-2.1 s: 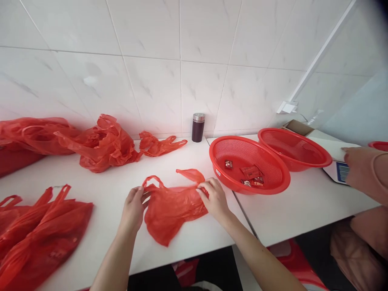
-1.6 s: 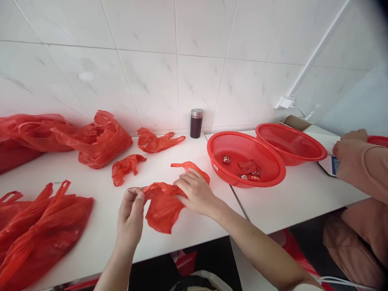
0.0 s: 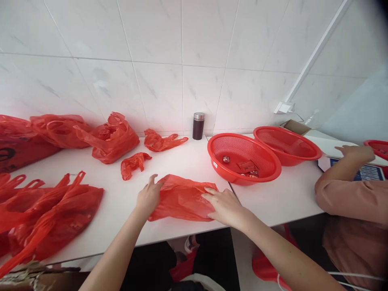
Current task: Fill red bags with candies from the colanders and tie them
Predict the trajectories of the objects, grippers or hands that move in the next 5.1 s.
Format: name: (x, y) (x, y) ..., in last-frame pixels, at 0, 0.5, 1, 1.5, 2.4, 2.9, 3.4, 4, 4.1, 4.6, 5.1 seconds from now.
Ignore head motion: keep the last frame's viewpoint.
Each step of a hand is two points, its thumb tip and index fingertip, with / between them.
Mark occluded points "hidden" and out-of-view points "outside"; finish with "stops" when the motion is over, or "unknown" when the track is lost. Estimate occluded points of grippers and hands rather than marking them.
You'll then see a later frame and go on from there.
red plastic bag: (182, 200) (184, 202) (192, 215) (187, 216) (193, 192) (193, 195) (192, 204) (187, 202) (187, 201) (188, 204) (187, 208)
handful of red and gold wrapped candies: (247, 167) (247, 167) (247, 167) (247, 167) (237, 171) (235, 160) (198, 189) (195, 191) stops
handful of dark red wrapped candies: (244, 174) (244, 174) (244, 174) (244, 174) (244, 174) (244, 174) (244, 174) (244, 174) (240, 173) (221, 171) (223, 164)
red plastic colander: (244, 159) (244, 159) (241, 152) (227, 145) stops
left hand: (153, 192)/(165, 182) (152, 203)/(168, 190) (157, 207)/(165, 193) (162, 203)/(164, 190) (168, 188)/(162, 178) (166, 192)/(163, 189) (164, 192)/(162, 189) (153, 192)/(149, 185) (155, 192)/(151, 185) (155, 193)/(150, 185) (146, 198)/(142, 189)
right hand: (208, 212)/(202, 198) (214, 211)/(193, 196) (224, 175)/(223, 169) (225, 177)/(215, 169) (234, 178)/(223, 169) (233, 160)/(230, 159) (190, 189)/(187, 186) (204, 185)/(192, 178) (211, 169)/(204, 165) (228, 178)/(220, 168) (221, 169)/(220, 166)

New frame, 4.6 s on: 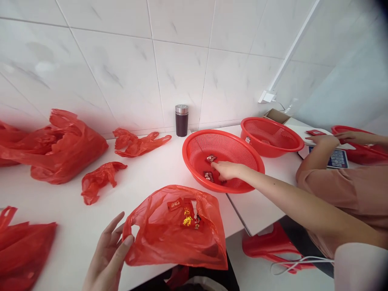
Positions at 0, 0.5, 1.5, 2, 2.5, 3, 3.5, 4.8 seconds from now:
red plastic bag: (177, 230) (176, 231) (175, 226) (175, 224) (173, 225) (173, 227) (160, 236) (149, 219)
handful of dark red wrapped candies: (212, 174) (213, 168) (166, 223) (166, 223) (166, 223) (166, 223) hidden hidden
left hand: (129, 231)/(123, 213) (116, 238)/(113, 219) unknown
right hand: (221, 183)/(210, 171) (212, 175)/(212, 171) (214, 166)/(211, 165) (198, 180)/(193, 168) (222, 191)/(215, 185) (223, 212)/(208, 209) (202, 179)/(202, 175) (137, 162)/(124, 151)

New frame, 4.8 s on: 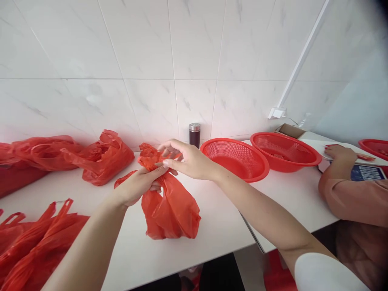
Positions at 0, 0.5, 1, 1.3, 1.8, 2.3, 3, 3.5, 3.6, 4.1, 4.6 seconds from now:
red plastic bag: (170, 206) (165, 192) (174, 205) (170, 207) (175, 207) (178, 206) (177, 208) (178, 223) (178, 224) (137, 205) (159, 211)
left hand: (170, 164)/(170, 175) (172, 188)/(174, 191) (165, 182)/(171, 173) (151, 199)/(157, 203) (163, 193)/(168, 193) (165, 194)/(167, 196) (174, 198)/(173, 200) (168, 200)/(177, 201) (167, 201)/(176, 203) (122, 204)/(128, 205) (156, 214)/(158, 211)
right hand: (164, 164)/(157, 156) (168, 178)/(162, 174) (171, 183)/(174, 189) (195, 185)/(202, 194) (184, 191)/(186, 196) (193, 191)/(192, 193) (185, 199)/(190, 198) (189, 195)/(194, 202) (189, 193)/(194, 200) (196, 195)/(198, 197) (180, 196)/(179, 195)

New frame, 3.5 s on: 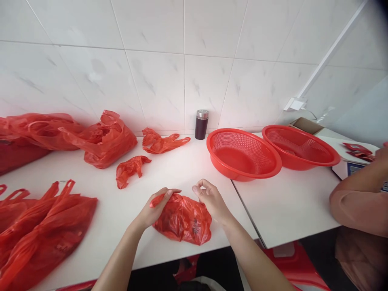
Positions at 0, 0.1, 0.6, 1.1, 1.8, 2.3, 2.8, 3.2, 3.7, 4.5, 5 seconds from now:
red plastic bag: (183, 219) (183, 220) (139, 197) (162, 204) (183, 218) (181, 207) (177, 215) (122, 220) (91, 223) stops
red plastic bag: (131, 170) (131, 170) (131, 170) (131, 170) (131, 170) (131, 170) (131, 170) (131, 170) (131, 170) (192, 207) (186, 221)
left hand: (171, 191)/(180, 192) (170, 192)/(180, 193) (123, 191)/(130, 192) (158, 203)/(160, 200) (181, 202)/(180, 211) (170, 203)/(180, 202) (157, 198)/(153, 187) (121, 207)/(116, 208) (131, 179)/(129, 174) (177, 234)/(178, 240) (182, 202)/(181, 194)
right hand: (194, 187)/(199, 195) (195, 186)/(200, 193) (203, 189)/(204, 190) (184, 187)/(183, 186) (193, 172)/(182, 174) (199, 174)/(188, 176) (195, 179)/(184, 179) (196, 180)/(193, 179) (189, 189)/(187, 185) (196, 181)/(193, 185) (191, 185)/(187, 188)

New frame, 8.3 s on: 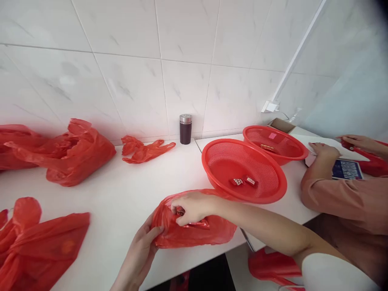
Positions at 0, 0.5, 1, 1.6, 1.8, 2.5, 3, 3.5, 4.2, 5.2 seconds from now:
red plastic bag: (193, 222) (188, 219) (189, 217) (190, 217) (186, 217) (187, 218) (184, 223) (187, 219) (164, 219) (167, 226)
handful of red wrapped candies: (187, 215) (185, 209) (191, 205) (191, 205) (191, 205) (192, 205) (195, 213) (190, 208) (169, 211) (178, 208)
pair of red and white wrapped candies: (244, 181) (244, 181) (239, 182) (226, 166) (180, 213) (171, 219) stops
left hand: (166, 222)/(165, 205) (154, 225)/(149, 213) (152, 242)/(147, 226) (157, 249)/(151, 251) (157, 244)/(154, 254) (154, 244)/(151, 252) (149, 242)/(147, 250) (147, 244)/(145, 250) (120, 235)/(120, 236) (126, 249)/(123, 241)
right hand: (181, 219)/(178, 211) (185, 200)/(183, 195) (233, 186)/(232, 169) (218, 172)/(220, 171) (188, 212)/(186, 191) (209, 201)/(207, 196) (204, 216)/(200, 203) (191, 213)/(196, 195) (172, 215)/(168, 205) (208, 219)/(204, 202)

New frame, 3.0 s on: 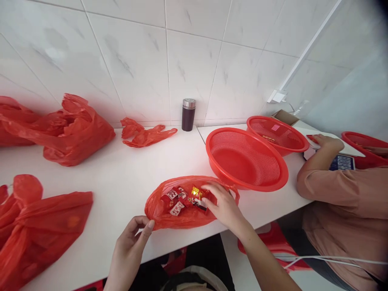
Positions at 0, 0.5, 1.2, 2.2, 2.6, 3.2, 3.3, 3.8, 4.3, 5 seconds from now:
red plastic bag: (187, 204) (189, 201) (167, 200) (170, 206) (151, 201) (153, 178) (147, 173) (141, 208) (151, 190) (153, 201)
handful of red wrapped candies: (196, 196) (192, 191) (171, 193) (180, 191) hidden hidden hidden hidden hidden hidden
left hand: (153, 219)/(151, 227) (151, 221)/(149, 227) (125, 212)/(125, 213) (130, 225)/(127, 218) (40, 148)/(41, 168) (96, 122)/(99, 139) (101, 116)/(108, 126) (158, 141)/(153, 156) (149, 175)/(159, 177) (136, 181)/(146, 179)
right hand: (205, 199)/(202, 187) (192, 196)/(197, 180) (174, 197)/(170, 188) (210, 201)/(206, 186) (211, 134)/(211, 128) (183, 121)/(186, 115) (174, 121)/(177, 115) (131, 132)/(132, 125) (164, 157)/(155, 150) (181, 159)/(181, 168)

